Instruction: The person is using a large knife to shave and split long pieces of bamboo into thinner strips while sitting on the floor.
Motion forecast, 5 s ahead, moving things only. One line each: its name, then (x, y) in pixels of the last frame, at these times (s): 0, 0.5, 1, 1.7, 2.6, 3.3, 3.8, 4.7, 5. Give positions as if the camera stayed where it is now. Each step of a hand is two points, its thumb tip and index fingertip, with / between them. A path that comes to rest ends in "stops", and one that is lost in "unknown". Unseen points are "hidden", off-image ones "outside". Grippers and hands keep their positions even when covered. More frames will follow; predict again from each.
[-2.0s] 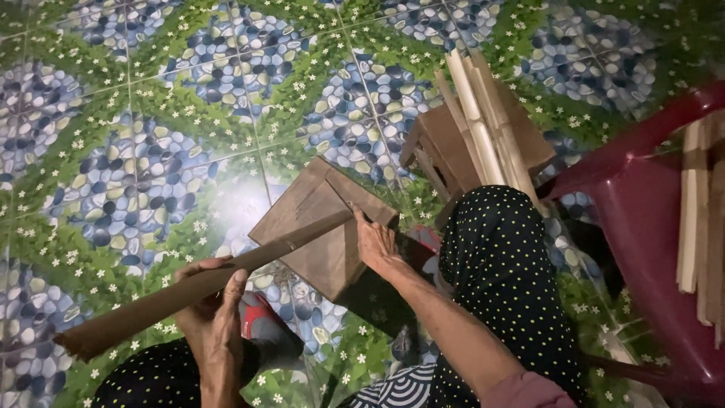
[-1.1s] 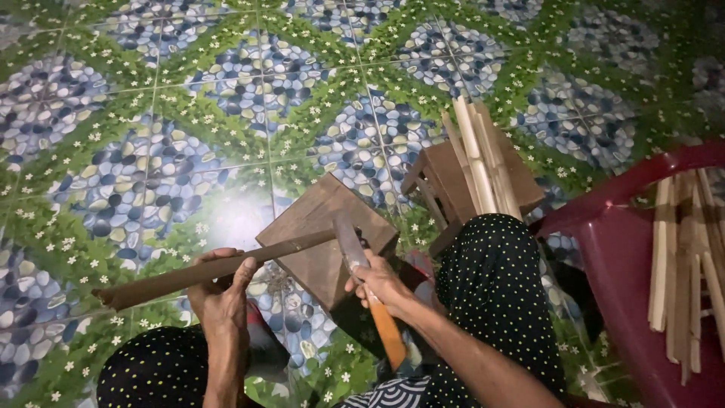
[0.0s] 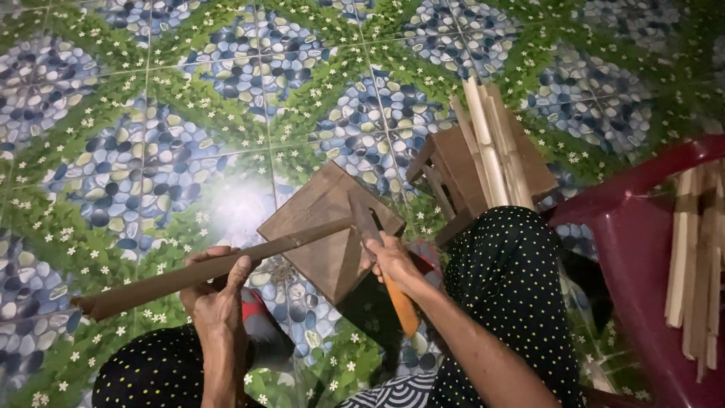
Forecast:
large knife with orange handle: (381, 256) (371, 253) (371, 247) (357, 270) (371, 266) (364, 267) (351, 276) (346, 277) (356, 275)
left hand: (245, 258)/(226, 254) (245, 258)/(223, 252) (247, 258)/(226, 252) (256, 259)/(231, 252) (250, 256)/(228, 253) (248, 254)/(228, 254) (243, 251)/(224, 257) (256, 257)/(239, 245) (260, 258)/(244, 246)
right hand: (369, 241)/(375, 234) (359, 239)/(359, 238) (359, 229)/(349, 234) (345, 251)/(346, 251) (357, 242)/(359, 253) (349, 243)/(349, 252) (336, 251)/(338, 260) (330, 257)/(329, 264) (338, 252)/(342, 261)

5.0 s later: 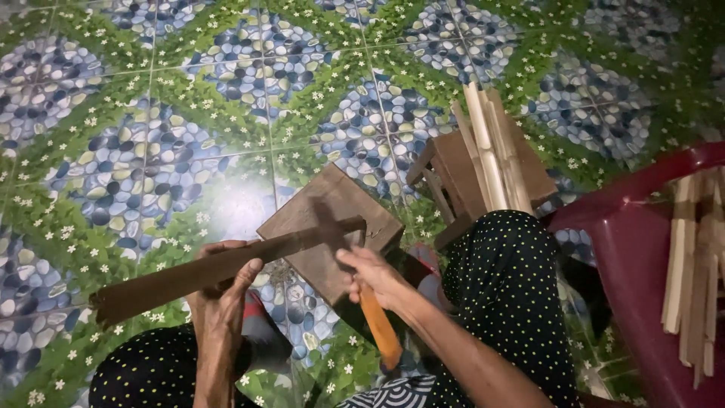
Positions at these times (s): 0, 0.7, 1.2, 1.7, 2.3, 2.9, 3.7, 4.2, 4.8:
long split bamboo piece: (229, 263) (229, 266) (223, 270) (212, 267) (209, 268) (214, 267) (212, 268) (213, 265) (220, 266)
large knife with orange handle: (355, 278) (354, 278) (352, 282) (375, 276) (356, 281) (362, 277) (369, 267) (339, 280) (345, 275)
left hand: (259, 260)/(243, 248) (259, 266)/(247, 253) (246, 257)/(238, 265) (235, 269)/(215, 256) (232, 265)/(211, 259) (236, 264)/(216, 259) (240, 268)/(216, 258) (244, 266)/(223, 255) (246, 270)/(234, 261)
right hand: (337, 255)/(341, 264) (338, 256)/(340, 264) (333, 262)/(336, 269) (360, 254)/(361, 261) (340, 258)/(342, 270) (344, 255)/(342, 265) (355, 246)/(358, 254) (324, 258)/(324, 270) (329, 254)/(331, 264)

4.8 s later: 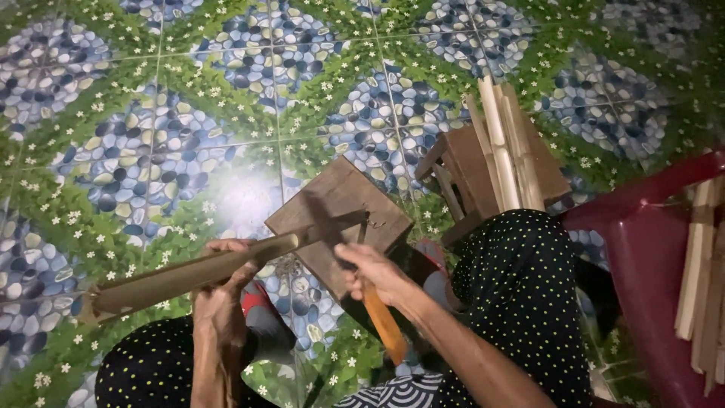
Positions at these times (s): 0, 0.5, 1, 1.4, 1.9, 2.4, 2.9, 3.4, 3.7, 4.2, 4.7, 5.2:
long split bamboo piece: (229, 262) (232, 267) (230, 268) (232, 267) (235, 267) (237, 262) (240, 269) (253, 268) (257, 264) (239, 253) stops
large knife with orange handle: (353, 273) (360, 272) (365, 269) (374, 270) (355, 276) (361, 275) (337, 292) (315, 315) (301, 337) (358, 273) (340, 277) (312, 302)
left hand: (255, 267)/(243, 257) (254, 265)/(245, 256) (252, 268)/(243, 262) (253, 268)/(249, 262) (260, 266)/(253, 255) (213, 250)/(215, 253) (263, 264)/(252, 262) (272, 268)/(261, 270) (258, 289)/(252, 267) (223, 269)/(205, 246) (192, 268)/(179, 253) (192, 268)/(176, 259)
right hand: (337, 251)/(340, 261) (341, 251)/(343, 262) (346, 248)/(347, 256) (353, 246)/(359, 254) (340, 258)/(340, 268) (343, 252)/(342, 258) (319, 272)/(317, 280) (297, 294)/(295, 304) (285, 314)/(281, 328) (342, 253)/(346, 261) (323, 259)/(326, 269) (299, 283)/(294, 286)

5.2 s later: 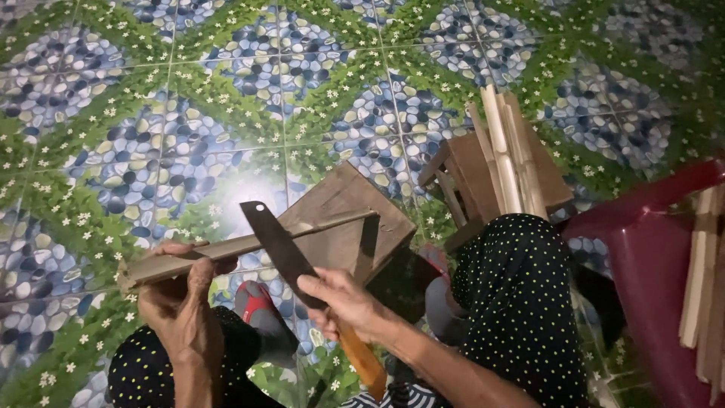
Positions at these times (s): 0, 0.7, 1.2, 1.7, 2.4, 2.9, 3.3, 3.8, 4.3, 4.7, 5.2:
large knife with orange handle: (316, 298) (336, 282) (344, 277) (345, 278) (339, 284) (364, 268) (356, 271) (370, 268) (320, 293) (366, 250) (379, 237)
left hand: (202, 259)/(186, 251) (180, 251)/(170, 258) (187, 252)/(192, 262) (183, 253)/(187, 249) (186, 256)/(191, 246) (190, 256)/(193, 248) (196, 254)/(197, 253) (198, 257)/(194, 264) (185, 262)/(190, 254) (215, 256)/(211, 250) (216, 255)/(212, 253)
right hand: (303, 279)/(298, 282) (322, 262)/(320, 266) (327, 256)/(325, 264) (326, 258)/(324, 271) (323, 261)/(324, 271) (344, 246)/(344, 251) (339, 250)/(340, 259) (356, 243)/(360, 252) (307, 278)/(304, 287) (371, 258)/(361, 244) (382, 254)/(377, 241)

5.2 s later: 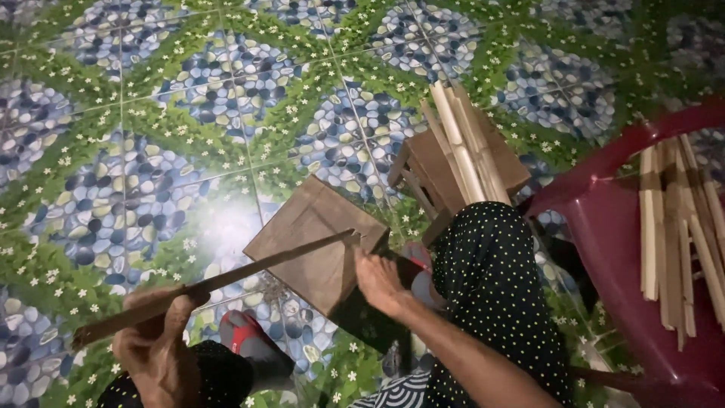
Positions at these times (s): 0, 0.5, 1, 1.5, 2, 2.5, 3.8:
long split bamboo piece: (217, 281) (215, 284) (216, 288) (209, 288) (208, 290) (206, 292) (170, 301)
large knife with orange handle: (353, 247) (349, 245) (345, 249) (356, 258) (329, 270) (360, 257) (358, 265)
left hand: (182, 298)/(178, 296) (180, 299)/(178, 297) (198, 296)/(181, 294) (192, 296)/(169, 285) (198, 299)/(174, 286) (195, 299)/(170, 286) (143, 308)/(123, 299)
right hand: (358, 263)/(353, 251) (357, 262)/(359, 243) (361, 263)/(352, 241) (358, 272)/(357, 250) (340, 280)/(337, 269) (367, 270)/(364, 277) (359, 273)/(363, 256)

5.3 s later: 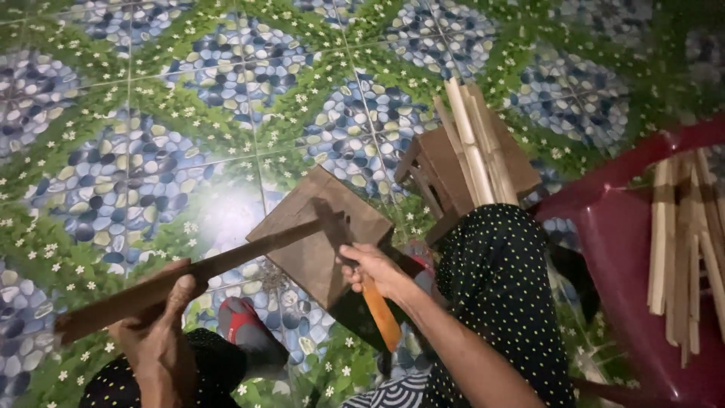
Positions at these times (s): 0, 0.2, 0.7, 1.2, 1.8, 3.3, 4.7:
large knife with orange handle: (356, 270) (373, 258) (363, 259) (366, 255) (379, 250) (378, 253) (351, 276)
left hand: (191, 276)/(181, 263) (194, 273)/(186, 263) (194, 272)/(191, 257) (191, 271)/(187, 258) (188, 269)/(184, 256) (194, 272)/(190, 260) (213, 272)/(206, 261)
right hand: (343, 249)/(344, 258) (355, 239)/(360, 245) (349, 240)/(353, 245) (352, 236)/(355, 229) (365, 229)/(376, 222) (365, 231)/(366, 237) (333, 252)/(336, 257)

